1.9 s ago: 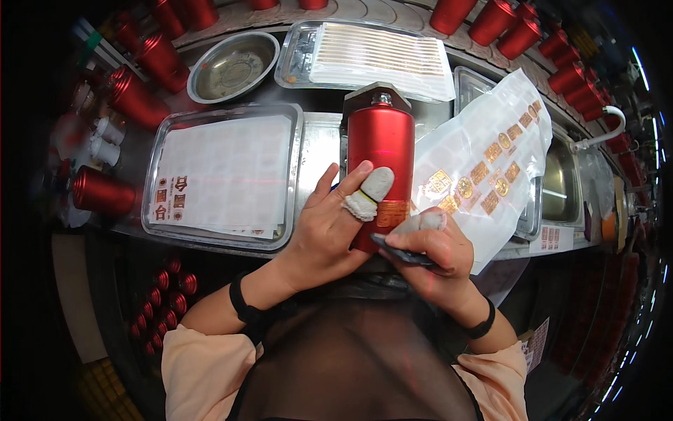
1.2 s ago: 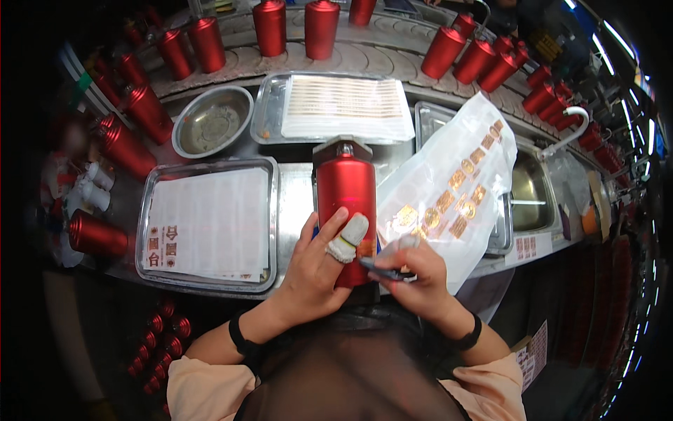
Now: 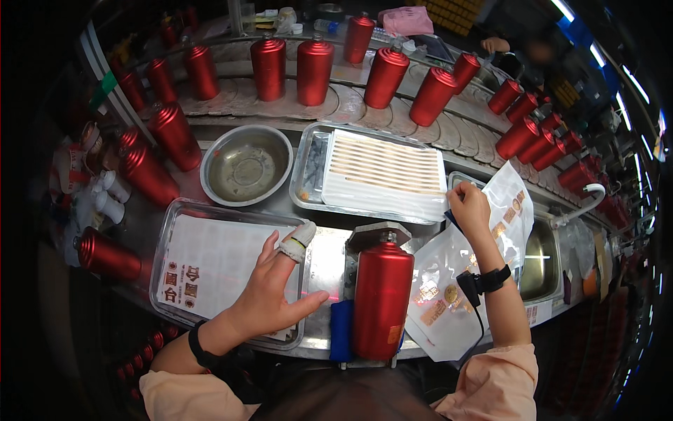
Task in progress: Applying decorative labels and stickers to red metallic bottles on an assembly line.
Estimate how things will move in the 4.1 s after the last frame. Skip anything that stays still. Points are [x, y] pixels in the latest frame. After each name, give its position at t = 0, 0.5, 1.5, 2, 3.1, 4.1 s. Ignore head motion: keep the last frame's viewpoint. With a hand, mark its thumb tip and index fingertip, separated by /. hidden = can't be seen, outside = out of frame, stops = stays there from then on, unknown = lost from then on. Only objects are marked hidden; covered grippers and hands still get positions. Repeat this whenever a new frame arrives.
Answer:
small dark blue scraper: [452, 219] [453, 244] [454, 367] hidden hidden hidden
thin gold decal strip: hidden [425, 203] [426, 354] [416, 351] [370, 344] [380, 350]
left hand: [322, 295]/[310, 233] [431, 173]/[423, 147] [407, 363]/[433, 334] [390, 358]/[415, 331] [359, 347]/[365, 318] [362, 354]/[370, 324]
right hand: [450, 193]/[456, 197] [441, 206]/[449, 205] [446, 339]/[440, 334] [421, 354]/[408, 338] [380, 343]/[386, 340] [397, 348]/[400, 346]

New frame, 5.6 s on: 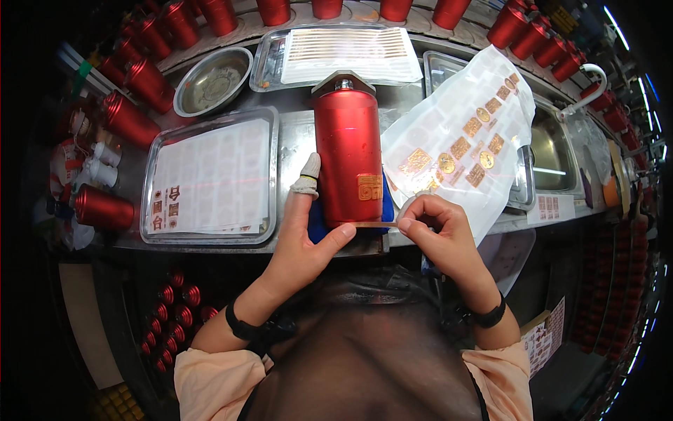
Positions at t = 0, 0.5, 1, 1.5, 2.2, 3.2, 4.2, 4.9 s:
small dark blue scraper: [428, 263] [426, 258] [423, 255] [424, 255] [421, 253] [427, 258] [415, 258] [418, 256]
left hand: [350, 225]/[318, 162] [345, 223]/[316, 164] [345, 221]/[317, 166] [334, 249]/[346, 223] [329, 244]/[347, 226] [334, 230]/[324, 223] [344, 229]/[333, 220] [355, 229]/[349, 230]
right hand: [402, 223]/[405, 226] [401, 219]/[404, 221] [398, 215]/[401, 219] [395, 217]/[401, 222] [394, 218]/[399, 222] [399, 218]/[399, 220] [384, 222]/[388, 225] [390, 221]/[394, 224]

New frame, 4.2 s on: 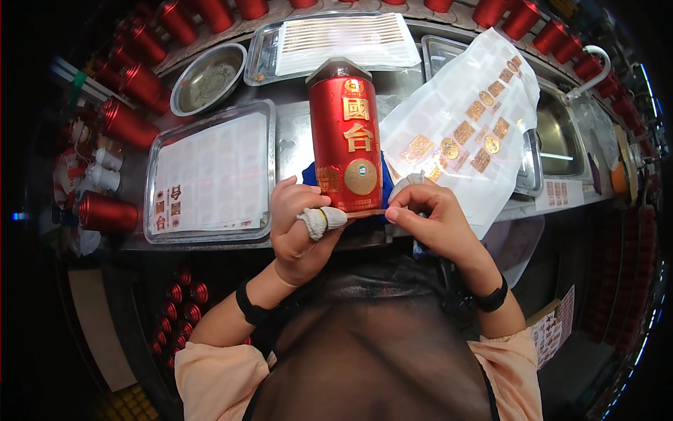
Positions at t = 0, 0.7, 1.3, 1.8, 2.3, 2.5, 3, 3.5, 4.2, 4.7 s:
small dark blue scraper: [422, 248] [425, 246] [429, 240] [430, 248] [422, 244] [431, 242] [417, 247] [406, 250] [414, 248] [400, 257]
thin gold decal strip: [366, 214] [382, 210] [390, 208] [371, 215] [366, 214] [387, 210] [367, 213] [365, 213] [386, 211] [359, 215]
left hand: [347, 220]/[335, 212] [359, 220]/[352, 221] [364, 220]/[360, 221] [348, 221]/[338, 216] [349, 218]/[337, 210] [361, 220]/[355, 219] [348, 219]/[344, 211] [352, 216]/[350, 212] [367, 218]/[365, 213] [345, 221]/[333, 210]
right hand: [389, 212]/[393, 215] [394, 211]/[399, 214] [398, 209]/[409, 210] [396, 214]/[407, 215] [394, 210]/[399, 211] [403, 209]/[407, 211] [389, 210]/[390, 211] [378, 215]/[384, 213] [389, 210]/[393, 212] [380, 213]/[387, 204]

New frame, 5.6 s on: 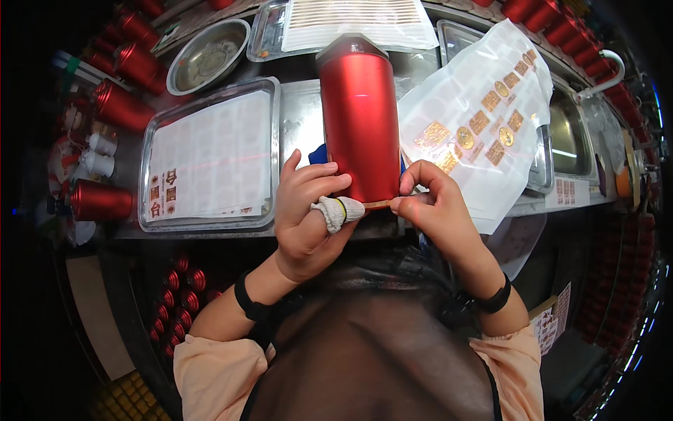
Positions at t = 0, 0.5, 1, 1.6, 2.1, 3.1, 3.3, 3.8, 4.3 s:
small dark blue scraper: [424, 240] hidden hidden hidden [422, 253] [424, 256] [425, 251] stops
left hand: [361, 210]/[352, 203] [361, 211]/[353, 203] [361, 210]/[360, 204] [363, 209]/[360, 204] [351, 210]/[342, 200] [353, 209]/[347, 201] [353, 209]/[352, 202] [364, 215]/[355, 216] [365, 203]/[359, 177]
right hand: [393, 202]/[404, 192] [404, 197]/[404, 198] [410, 225]/[399, 203] [400, 222]/[399, 202] [388, 207]/[398, 203] [398, 206]/[402, 192] [400, 201]/[405, 189] [397, 198]/[400, 185] [404, 203]/[404, 188]

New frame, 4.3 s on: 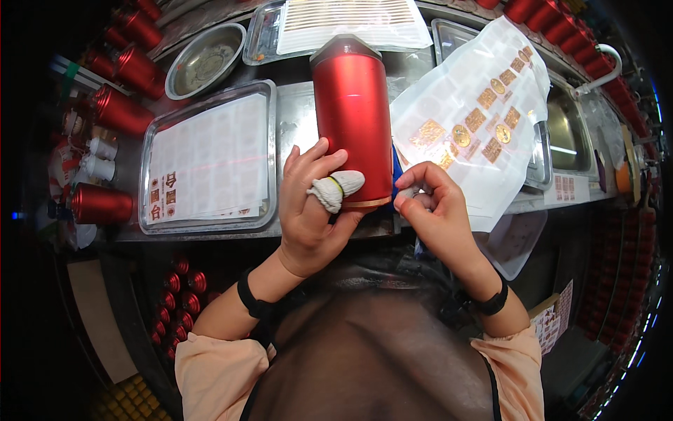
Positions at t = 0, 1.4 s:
left hand: [361, 202]/[354, 175] [349, 213]/[354, 205]
right hand: [400, 201]/[400, 186] [383, 201]/[397, 178]

